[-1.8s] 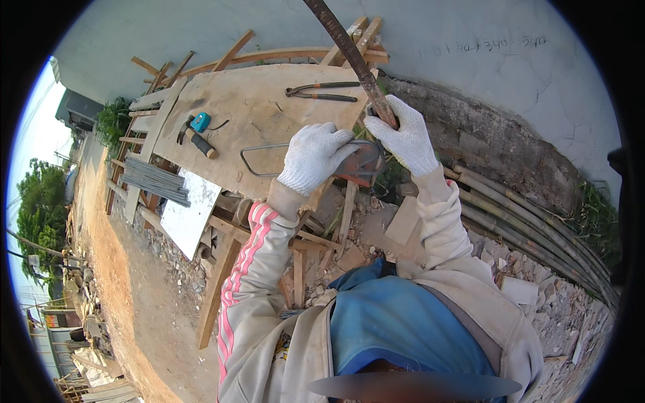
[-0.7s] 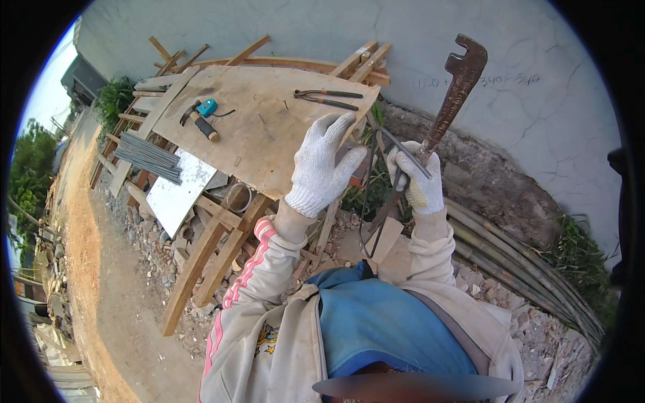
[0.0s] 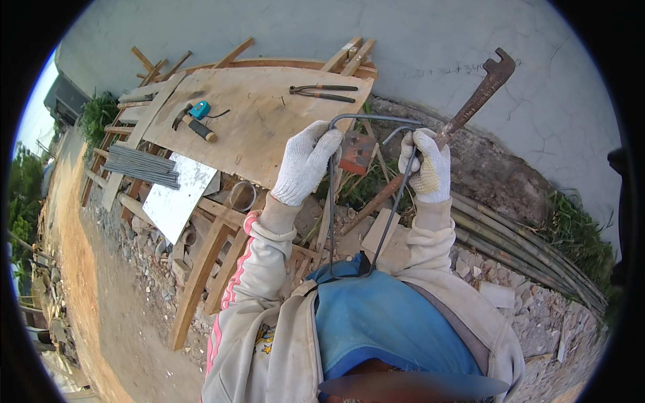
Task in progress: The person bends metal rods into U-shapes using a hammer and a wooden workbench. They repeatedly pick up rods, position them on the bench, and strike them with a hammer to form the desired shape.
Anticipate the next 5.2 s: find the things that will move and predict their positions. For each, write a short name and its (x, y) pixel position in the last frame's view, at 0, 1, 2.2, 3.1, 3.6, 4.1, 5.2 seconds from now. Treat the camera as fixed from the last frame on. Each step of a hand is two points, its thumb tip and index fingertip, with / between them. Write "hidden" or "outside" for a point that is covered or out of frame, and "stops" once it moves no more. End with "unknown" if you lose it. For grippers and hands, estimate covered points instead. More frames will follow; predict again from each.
rusty rebar bending wrench: (431, 149) (403, 154) (386, 157) (392, 160) (388, 162) (389, 162) (391, 152)
rectangular bent steel rod loop: (368, 186) (314, 200) (326, 199) (331, 204) (327, 202) (326, 200) (326, 195)
left hand: (340, 131)/(343, 140) (311, 152)/(322, 160) (286, 242)/(289, 239) (291, 246)/(293, 248) (277, 239)/(282, 242) (274, 234)/(282, 239) (267, 235)/(271, 230)
right hand: (413, 133)/(405, 139) (380, 144)/(389, 137) (361, 142)/(369, 147) (366, 149)/(373, 154) (367, 152)/(373, 154) (371, 153)/(376, 156) (377, 157)/(382, 163)

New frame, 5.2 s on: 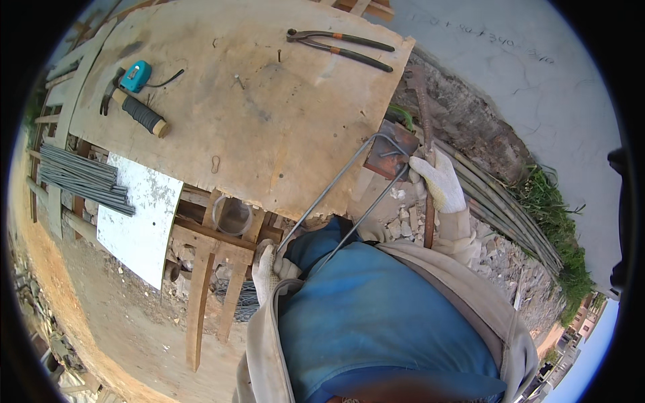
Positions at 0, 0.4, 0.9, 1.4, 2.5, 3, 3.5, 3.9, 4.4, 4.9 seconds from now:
rusty rebar bending wrench: (429, 156) (427, 165) (425, 171) (458, 186) (454, 200) (452, 158) (456, 141) (459, 145) (458, 144) (459, 191)
rectangular bent steel rod loop: (343, 201) (344, 210) (342, 208) (338, 200) (326, 190) (331, 195) stops
left hand: (267, 247)/(270, 239) (282, 250)/(284, 248) (277, 244)/(280, 244) (273, 243)/(273, 239) (260, 236)/(262, 235) (268, 240)/(268, 243) (270, 243)/(271, 248) (269, 241)/(270, 246) (271, 236)/(265, 236) (280, 227)/(279, 233)
right hand: (412, 159)/(414, 164) (407, 152)/(409, 154) (405, 149)/(408, 152) (451, 173)/(446, 173) (449, 206)/(454, 199) (448, 162)/(451, 159) (445, 150)/(450, 140) (447, 154)/(454, 144) (443, 147)/(451, 135) (442, 177)/(452, 178)

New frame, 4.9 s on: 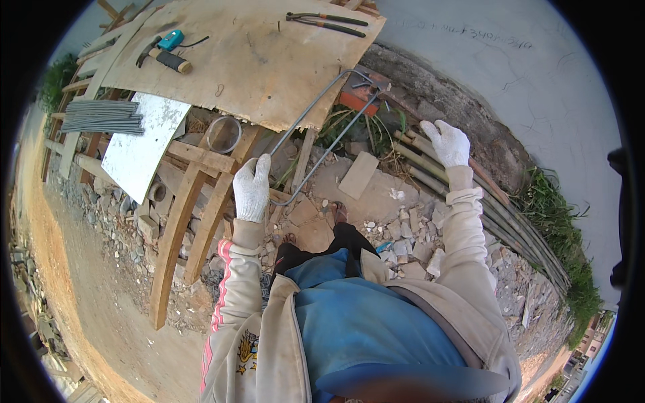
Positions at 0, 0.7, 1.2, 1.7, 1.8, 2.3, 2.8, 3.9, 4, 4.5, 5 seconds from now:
rusty rebar bending wrench: (443, 141) (424, 178) (431, 176) (424, 186) (427, 188) (381, 213) (399, 206) (341, 202) (327, 204) (327, 200) (314, 189)
left hand: (265, 155)/(265, 170) (283, 150)/(287, 167) (281, 152)/(286, 169) (278, 151)/(282, 170) (278, 151)/(282, 170) (285, 148)/(288, 168) (284, 145)/(288, 163) (280, 147)/(284, 164) (279, 148)/(283, 165) (278, 149)/(278, 166) (276, 152)/(277, 170)
right hand: (422, 124)/(435, 133) (410, 154)/(422, 164) (429, 184)/(437, 190) (429, 206)/(433, 210) (440, 233)/(442, 233) (369, 287)/(375, 284) (395, 280)/(397, 282) (306, 268)/(307, 276) (288, 262)/(290, 270) (281, 260)/(283, 269) (252, 248)/(255, 255)

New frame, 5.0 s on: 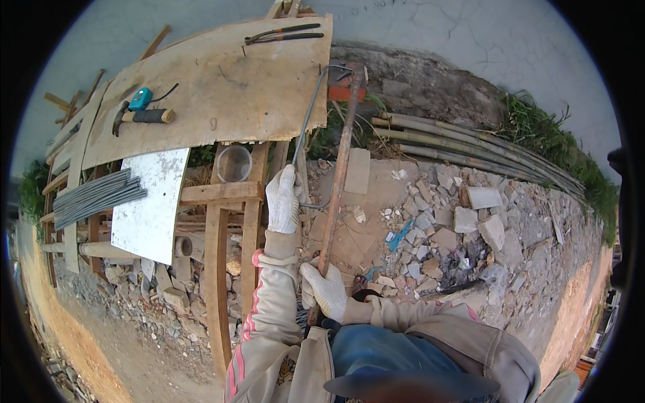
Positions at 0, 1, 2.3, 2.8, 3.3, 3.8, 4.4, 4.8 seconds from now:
rusty rebar bending wrench: (338, 186) (403, 154) (389, 203) (383, 210) (377, 216) (375, 216) (399, 178) (435, 99)
rectangular bent steel rod loop: (321, 136) (354, 127) hidden hidden hidden hidden hidden hidden
straight steel rod: hidden hidden hidden hidden hidden hidden (107, 221) (111, 131)
left hand: (288, 166)/(295, 183) (323, 168)/(330, 180) (327, 306)/(325, 308) (313, 258)/(310, 249) (109, 202)/(112, 211) (106, 210)/(110, 217) (94, 214)/(100, 213) (154, 116)/(162, 113)
right hand: (301, 266)/(306, 273) (363, 259)/(368, 256) (406, 220)/(408, 210) (415, 209)/(420, 201) (396, 199)/(405, 194) (388, 203)/(399, 198) (398, 200)/(410, 193) (409, 111)/(408, 113)

